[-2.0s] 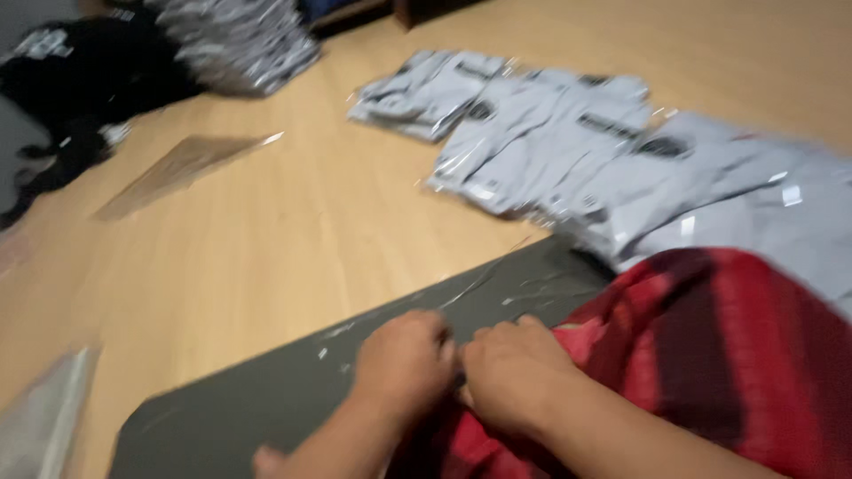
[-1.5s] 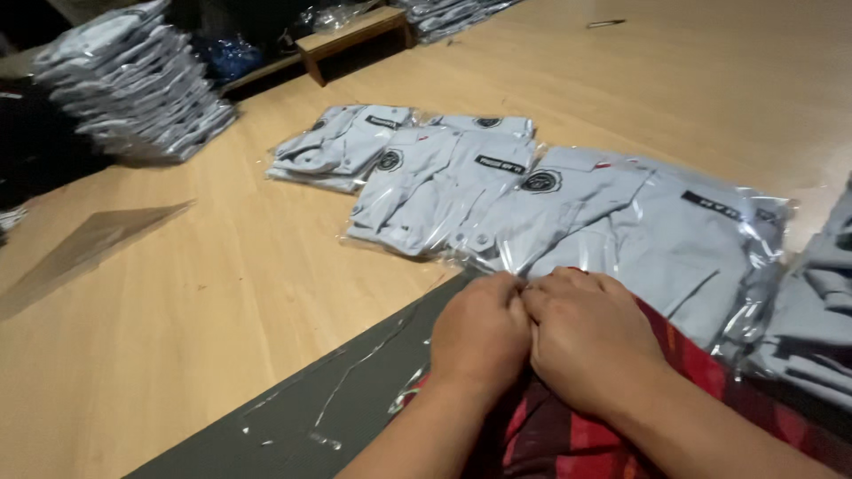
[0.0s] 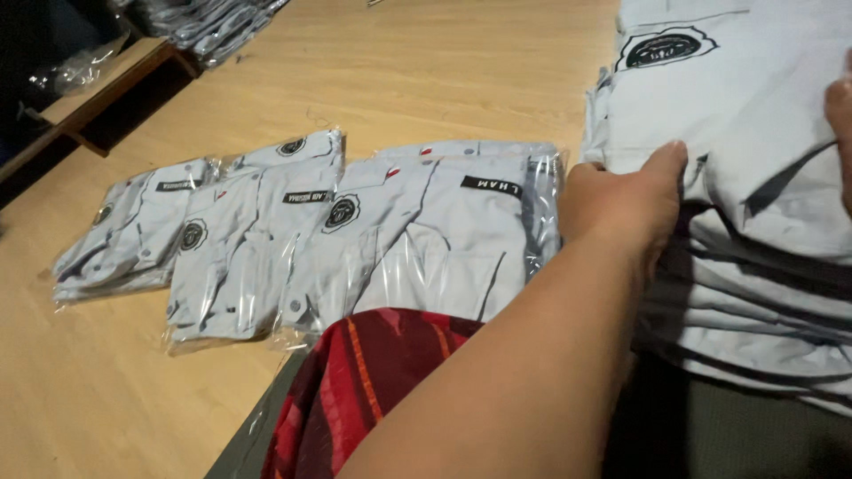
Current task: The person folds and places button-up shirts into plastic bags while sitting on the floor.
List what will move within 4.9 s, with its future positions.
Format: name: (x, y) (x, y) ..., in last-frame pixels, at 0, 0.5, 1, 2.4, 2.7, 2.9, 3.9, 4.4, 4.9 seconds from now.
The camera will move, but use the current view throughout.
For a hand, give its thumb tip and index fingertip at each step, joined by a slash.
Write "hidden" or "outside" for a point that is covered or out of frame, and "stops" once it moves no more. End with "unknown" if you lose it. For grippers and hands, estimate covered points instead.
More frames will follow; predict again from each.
light blue shirt with CARISSA name tag: (752, 100) (772, 117) (758, 105) (732, 157) (596, 163) (518, 194) outside outside outside
small stack of folded light blue shirts: hidden hidden hidden hidden (806, 39) (699, 112) (174, 432) (154, 449) (162, 428)
left hand: (679, 148)/(609, 174) (657, 170)/(623, 200) (679, 130)/(597, 192) (608, 171)/(550, 216) (469, 207)/(429, 218) (397, 230)/(378, 226) outside outside outside

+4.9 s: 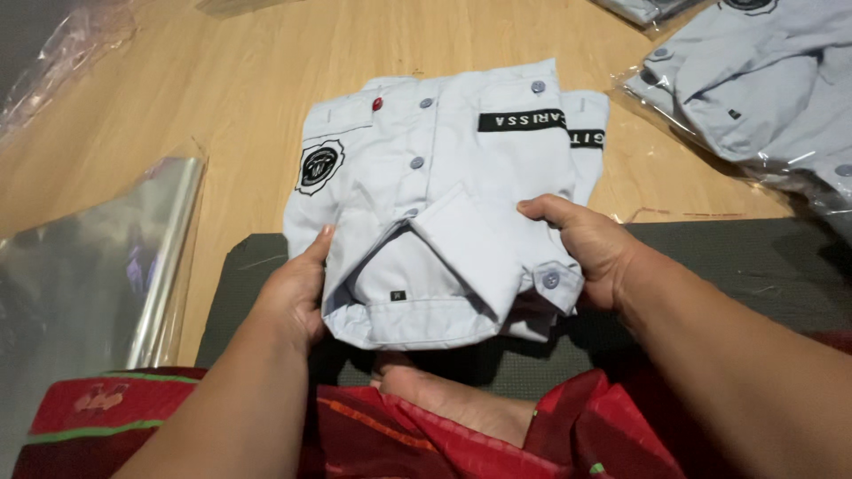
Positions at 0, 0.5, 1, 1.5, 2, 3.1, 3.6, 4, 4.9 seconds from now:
light blue shirt with CARISSA name tag: (433, 206) (629, 126) (737, 124) (736, 111) (729, 121) (446, 194) (407, 260) (411, 257) (410, 192)
small stack of folded light blue shirts: (586, 146) outside outside outside (706, 144) stops
left hand: (339, 221)/(367, 244) (494, 129)/(475, 130) (616, 183)/(600, 185) (698, 202)/(690, 197) (583, 155)/(647, 160) (354, 140)/(383, 112) (379, 282)/(391, 274) (366, 282)/(362, 256) (223, 339)/(209, 331)
right hand: (522, 215)/(508, 218) (749, 157)/(735, 143) (776, 193)/outside (817, 189)/(799, 212) (825, 218)/(843, 209) (537, 275)/(487, 243) (437, 289)/(425, 278) (437, 243)/(451, 194) (440, 211)/(433, 165)

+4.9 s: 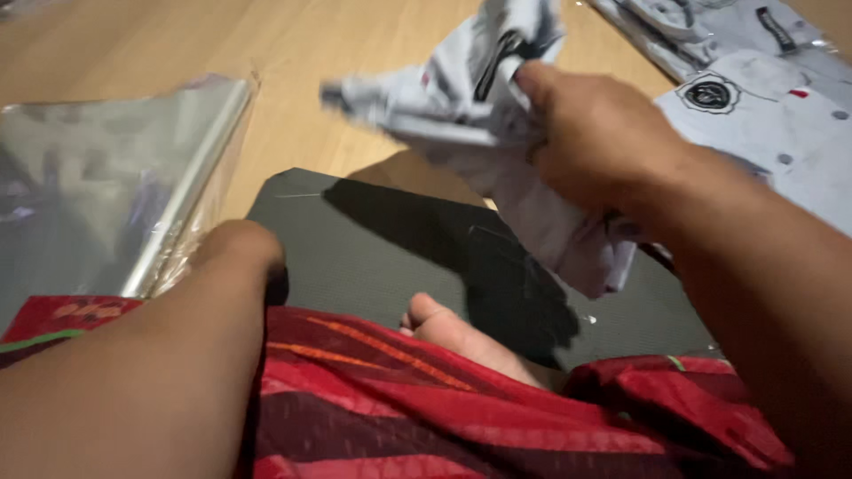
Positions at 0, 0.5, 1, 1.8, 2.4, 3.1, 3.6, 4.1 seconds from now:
light blue shirt with CARISSA name tag: (506, 146) (498, 203) (501, 205) (619, 228) (601, 219) (601, 211) (595, 194) (594, 187)
clear plastic bag: (120, 186) (120, 186) (189, 188) (406, 188) (380, 180) (437, 180) (401, 212) (397, 209)
left hand: (261, 258)/(244, 250) (243, 261)/(171, 234) (283, 200)/(277, 202) (452, 215)/(436, 190) (418, 222)/(388, 201) (428, 239)/(409, 237) (443, 240)/(421, 232) (397, 193)/(396, 202)
right hand: (532, 169)/(534, 127) (499, 239)/(570, 146) (516, 235)/(540, 227) (626, 248)/(652, 250) (603, 241)/(622, 239) (611, 232)/(637, 232) (612, 226)/(639, 226) (610, 217)/(634, 218)

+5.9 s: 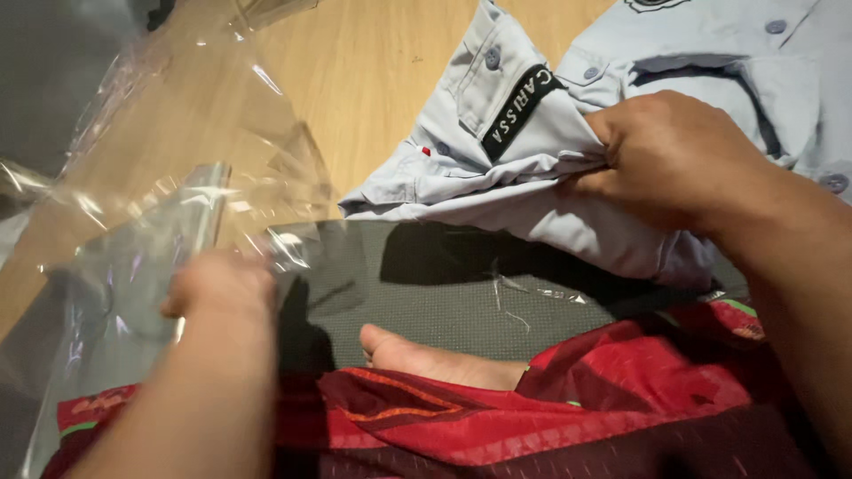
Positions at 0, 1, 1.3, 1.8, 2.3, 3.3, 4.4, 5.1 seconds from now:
light blue shirt with CARISSA name tag: (532, 166) (530, 175) (534, 174) (525, 158) (528, 186) (549, 196) (528, 240) (534, 254)
clear plastic bag: (186, 173) (314, 193) (313, 205) (223, 148) (328, 153) (346, 156) (347, 156) (365, 143)
left hand: (245, 286)/(227, 225) (325, 300)/(287, 225) (305, 273)/(306, 276) (170, 175)/(183, 184) (362, 240)/(366, 232) (380, 179)/(384, 184) (413, 137)/(408, 146) (430, 168)/(433, 147)
right hand: (568, 195)/(598, 181) (571, 201)/(588, 186) (571, 202)/(596, 184) (582, 182)/(611, 168) (581, 204)/(611, 188) (588, 209)/(603, 196) (576, 243)/(577, 231) (610, 243)/(608, 240)

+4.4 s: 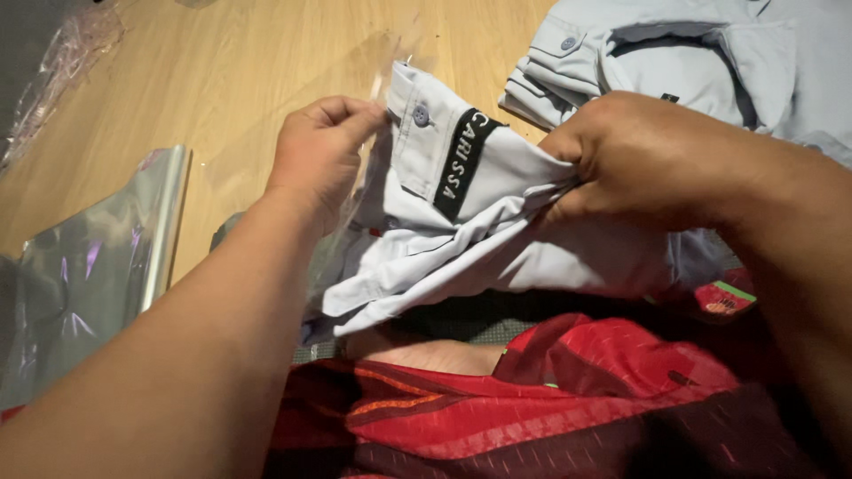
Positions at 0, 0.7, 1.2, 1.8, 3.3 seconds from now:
light blue shirt with CARISSA name tag: (506, 220) (512, 233) (537, 203) (527, 220) (532, 197)
clear plastic bag: (313, 133) (332, 119) (340, 136) (335, 152) (363, 93)
left hand: (383, 112)/(379, 122) (403, 145)/(406, 123) (380, 137)/(382, 119) (430, 199)/(460, 159) (313, 185)/(315, 170)
right hand: (555, 221)/(556, 209) (589, 219)/(587, 217) (563, 213)/(591, 196) (536, 228)/(491, 93) (541, 177)/(541, 102)

